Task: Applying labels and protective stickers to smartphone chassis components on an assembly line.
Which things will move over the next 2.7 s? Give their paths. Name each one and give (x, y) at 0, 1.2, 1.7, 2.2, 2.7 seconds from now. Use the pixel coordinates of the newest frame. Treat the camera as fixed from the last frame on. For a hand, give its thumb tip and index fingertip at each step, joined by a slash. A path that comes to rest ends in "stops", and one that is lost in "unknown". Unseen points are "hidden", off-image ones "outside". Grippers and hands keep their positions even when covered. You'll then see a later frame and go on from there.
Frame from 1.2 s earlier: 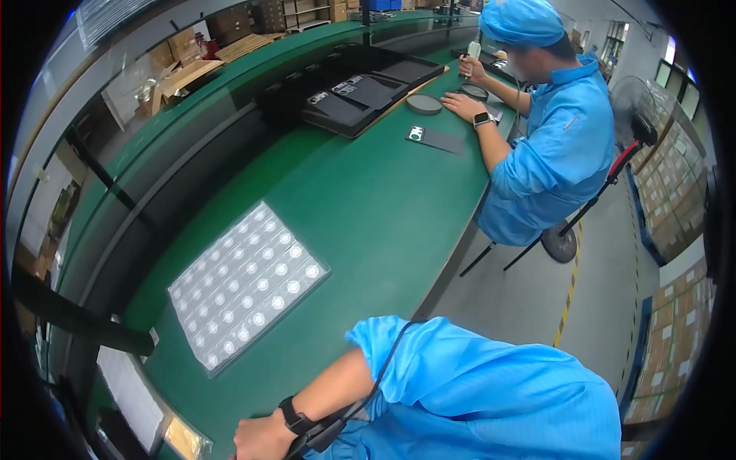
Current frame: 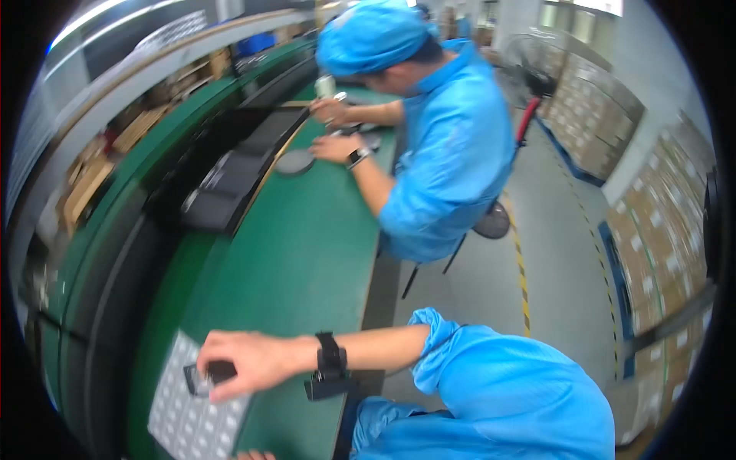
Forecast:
dark gray smartphone back panel: (212, 375) outside stops
left hand: outside/(233, 457) outside stops
right hand: (221, 394)/(211, 369) (226, 395)/(213, 378) (178, 418)/(155, 383) (185, 432)/(171, 421) (206, 455)/(195, 455)

